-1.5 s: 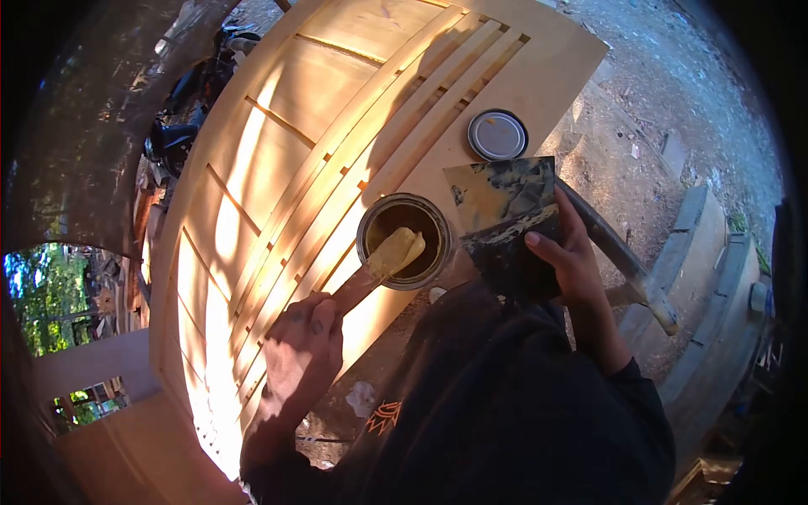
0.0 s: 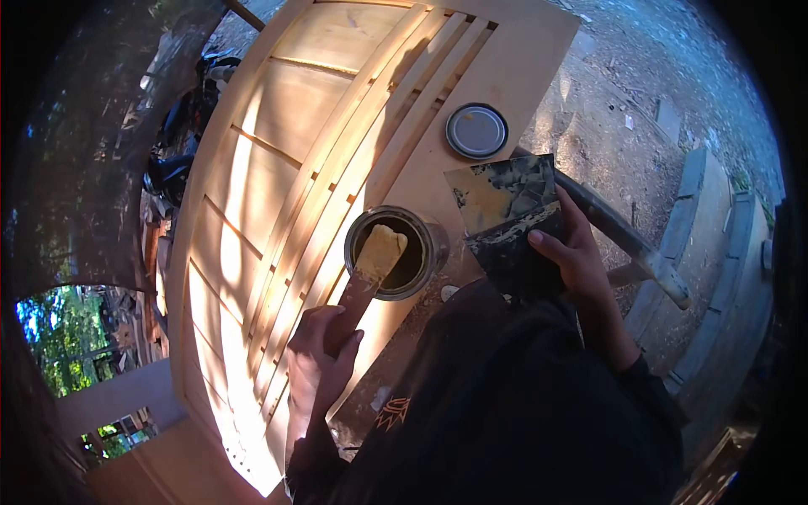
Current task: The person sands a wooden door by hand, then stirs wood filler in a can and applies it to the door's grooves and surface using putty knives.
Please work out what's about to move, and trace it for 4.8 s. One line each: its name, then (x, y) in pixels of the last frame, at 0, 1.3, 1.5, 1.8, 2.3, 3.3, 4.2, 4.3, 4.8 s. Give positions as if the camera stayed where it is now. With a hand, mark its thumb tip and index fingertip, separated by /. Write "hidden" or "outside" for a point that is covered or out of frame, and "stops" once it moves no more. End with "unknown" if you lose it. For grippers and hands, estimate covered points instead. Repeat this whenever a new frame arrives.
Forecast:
flat wooden stirring stick: (361, 285) (347, 303) (349, 297) (364, 292) (358, 287) (350, 289) (333, 284) (331, 283) (347, 286)
filler-smeared metal scraper blade: (501, 194) (493, 178) (501, 188) (478, 192) (489, 195) (478, 197) (486, 197) (486, 197) (465, 203)
dark metal scraper blade: (518, 255) (521, 240) (525, 248) (508, 247) (517, 249) (497, 259) (504, 259) (504, 259) (490, 262)
left hand: (358, 337)/(338, 310) (350, 343)/(328, 307) (347, 340)/(331, 308) (362, 335)/(354, 305) (341, 325)/(332, 306) (323, 322)/(318, 311) (311, 321)/(308, 307) (306, 316)/(307, 302) (336, 320)/(338, 299)
right hand: (531, 235)/(535, 182) (523, 225)/(525, 180) (523, 235)/(525, 190) (514, 232)/(524, 181) (518, 235)/(525, 182) (505, 240)/(505, 184) (513, 238)/(515, 184) (514, 238)/(516, 184) (500, 244)/(502, 184)

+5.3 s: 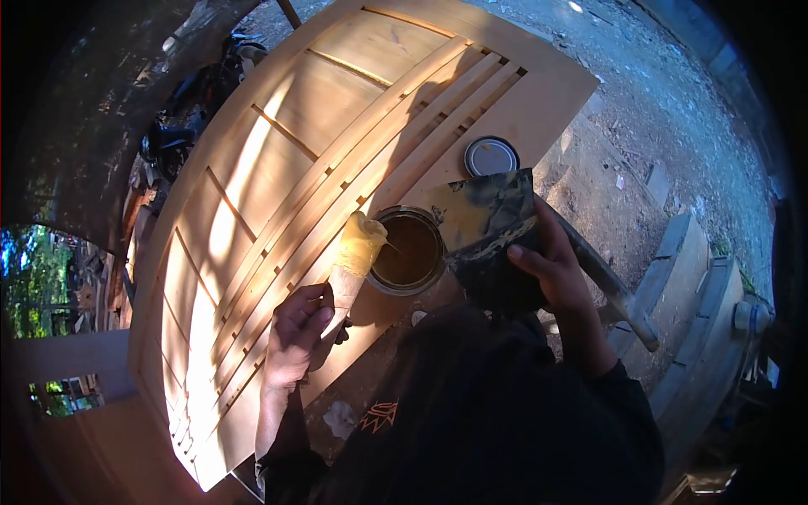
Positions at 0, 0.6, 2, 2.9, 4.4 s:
flat wooden stirring stick: (346, 280) (345, 279) (335, 274) (310, 266) (320, 292)
filler-smeared metal scraper blade: (485, 210) (487, 210) (490, 206) (449, 209) (410, 314)
dark metal scraper blade: (497, 270) (499, 272) (501, 267) (488, 259) (475, 319)
left hand: (332, 309)/(331, 288) (328, 309)/(329, 287) (312, 310)/(312, 283) (304, 301)/(307, 281) (308, 298)/(325, 292)
right hand: (512, 250)/(516, 195) (514, 251)/(522, 196) (517, 248)/(526, 200) (495, 243)/(493, 184) (465, 312)/(405, 270)

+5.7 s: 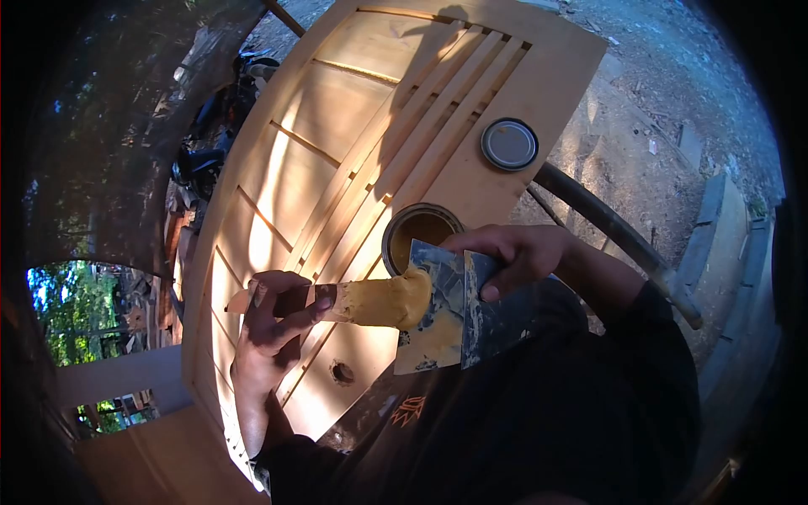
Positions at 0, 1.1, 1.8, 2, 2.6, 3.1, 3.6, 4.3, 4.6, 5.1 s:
flat wooden stirring stick: (335, 302) (315, 271) (338, 292) (342, 298) (319, 313) (328, 298) (352, 309) (335, 295) (350, 294) (336, 280)
filler-smeared metal scraper blade: (433, 311) (431, 290) (435, 299) (429, 297) (424, 291) (423, 292) (419, 292) (420, 287) (417, 287) (423, 280)
dark metal scraper blade: (497, 311) (498, 302) (500, 309) (496, 307) (490, 301) (489, 300) (484, 298) (486, 299) (481, 299) (489, 296)
left hand: (305, 319)/(331, 302) (304, 292)/(308, 267) (323, 307)/(324, 278) (316, 311)/(321, 285) (279, 331)/(308, 305) (318, 326)/(316, 284) (345, 326)/(347, 290) (321, 311)/(326, 282) (333, 308)/(338, 273) (342, 292)/(329, 261)
right hand: (487, 303)/(427, 269) (486, 286)/(431, 240) (490, 297)/(436, 257) (485, 295)/(433, 255) (476, 288)/(430, 248) (477, 289)/(428, 251) (472, 291)/(425, 251) (481, 287)/(433, 241) stops

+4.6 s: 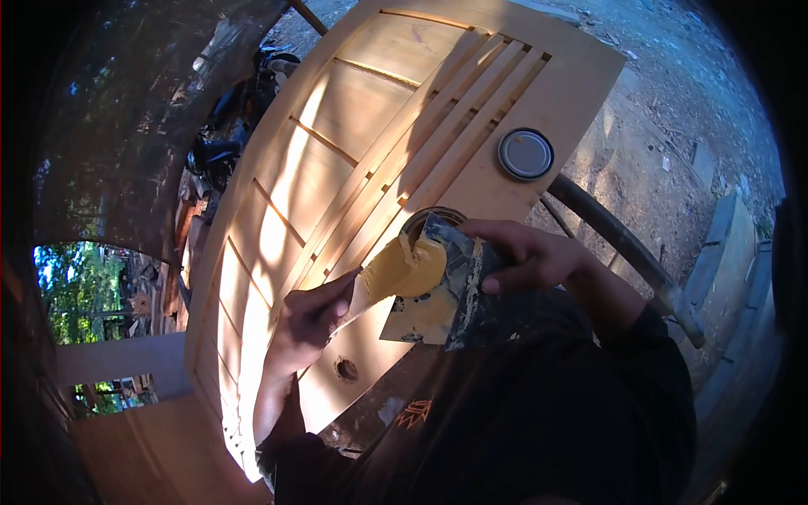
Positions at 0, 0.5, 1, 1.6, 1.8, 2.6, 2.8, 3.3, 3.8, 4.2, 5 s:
yellow wood filler can: (423, 227) (423, 227) (423, 227) (423, 227) (423, 227) (423, 227) (476, 252) (379, 119) (337, 103) (330, 98) (330, 98)
round metal can lid: (524, 154) (524, 154) (524, 154) (484, 194) (447, 245) (453, 248) (458, 251) (355, 99) (324, 80) (317, 87) (317, 87)
flat wooden stirring stick: (364, 290) (349, 278) (485, 127) (487, 163) (443, 240) (458, 236) (452, 237) (354, 76) (301, 73) (301, 102) (301, 102)
filler-smeared metal scraper blade: (429, 288) (436, 281) (552, 249) (598, 246) (583, 235) (575, 238) (586, 240) (601, 245) (624, 249) (553, 186) (504, 250)
dark metal scraper blade: (491, 303) (498, 301) (583, 291) (608, 292) (599, 283) (591, 285) (598, 288) (604, 296) (617, 299) (537, 246) (338, 292)
left hand: (345, 304)/(353, 270) (355, 288)/(344, 257) (508, 177)/(471, 127) (483, 235)/(480, 162) (451, 286)/(432, 209) (461, 298)/(437, 200) (469, 292)/(455, 204) (376, 120)/(355, 72) (342, 81)/(298, 61) (503, 295)/(497, 249) (321, 320)/(333, 288)
right hand: (486, 290)/(445, 245) (490, 286)/(447, 241) (591, 279)/(578, 222) (620, 281)/(626, 238) (610, 269)/(613, 223) (603, 270)/(614, 226) (607, 273)/(618, 231) (614, 279)/(628, 241) (628, 286)/(647, 256) (551, 229)/(575, 192) (521, 272)/(537, 232)

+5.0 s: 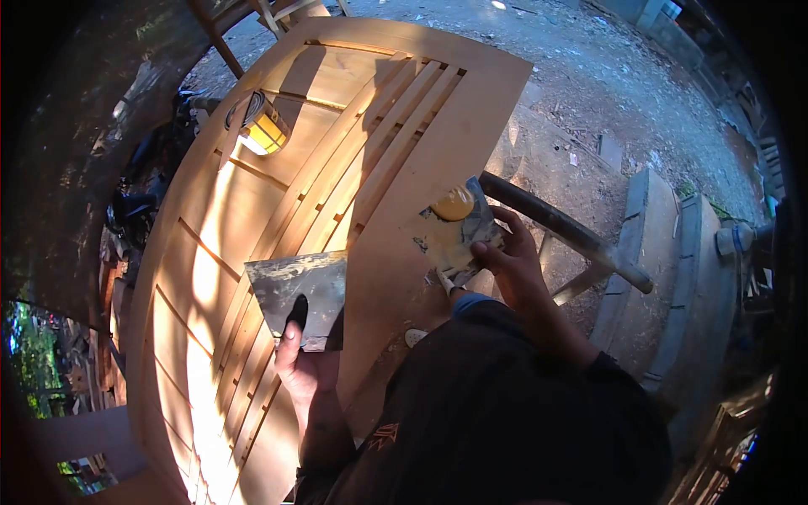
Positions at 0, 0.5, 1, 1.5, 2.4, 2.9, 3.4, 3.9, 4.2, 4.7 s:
filler-smeared metal scraper blade: (457, 230) (464, 247) (414, 290) (416, 293) (453, 201) (492, 99) (483, 80) stops
dark metal scraper blade: (300, 297) (306, 319) (335, 333) (340, 339) (378, 215) (421, 51) (412, 62) (405, 70) (421, 56) (382, 100)
left hand: (288, 330)/(292, 295) (290, 344)/(298, 312) (339, 366)/(362, 340) (334, 368)/(357, 339) (345, 240)/(393, 216) (411, 53)/(432, 50) (400, 70)/(424, 69) (398, 81)/(421, 79) (404, 58)/(431, 56) (371, 109)/(400, 108)
right hand: (479, 244)/(483, 210) (495, 234)/(473, 232) (434, 265)/(422, 264) (435, 270)/(423, 269) (477, 184)/(465, 184) (510, 90)/(503, 94) (499, 73)/(497, 76) stops

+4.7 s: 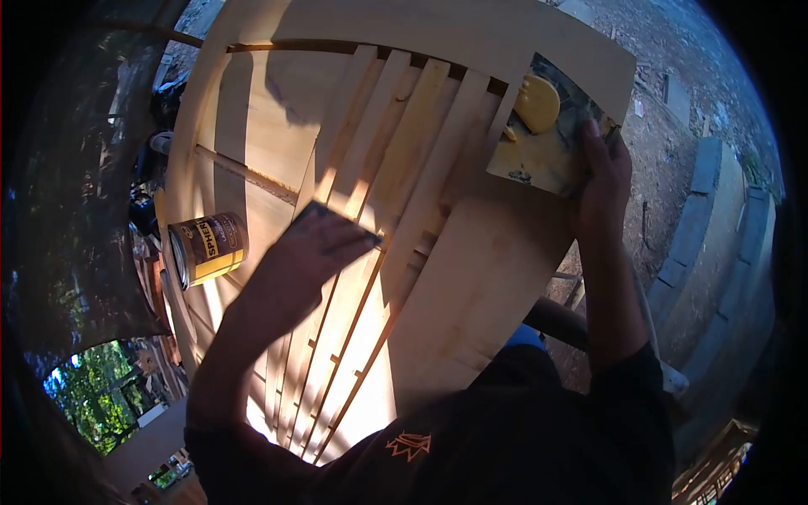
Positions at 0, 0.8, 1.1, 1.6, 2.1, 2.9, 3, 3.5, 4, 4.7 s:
filler-smeared metal scraper blade: (549, 129) (542, 125) (540, 122) (540, 125) (551, 130) (541, 198) (544, 185) (535, 179) (542, 174) (544, 186)
dark metal scraper blade: (336, 230) (334, 116) (363, 118) (368, 103) (403, 161) (391, 281) (334, 219) (334, 167) (384, 161) (329, 202)
left hand: (321, 260)/(373, 245) (328, 114)/(344, 86) (361, 103)/(363, 95) (378, 94)/(375, 79) (401, 177)/(457, 130) (363, 324)/(438, 303) (310, 260)/(385, 222) (314, 183)/(349, 141) (350, 187)/(397, 132) (332, 181)/(346, 170)
right hand: (589, 122)/(578, 111) (583, 116)/(576, 105) (584, 112)/(575, 99) (583, 113)/(576, 101) (595, 114)/(571, 104) (588, 178)/(575, 154) (588, 171)/(576, 150) (576, 169)/(566, 147) (582, 163)/(567, 147) (582, 173)/(568, 155)

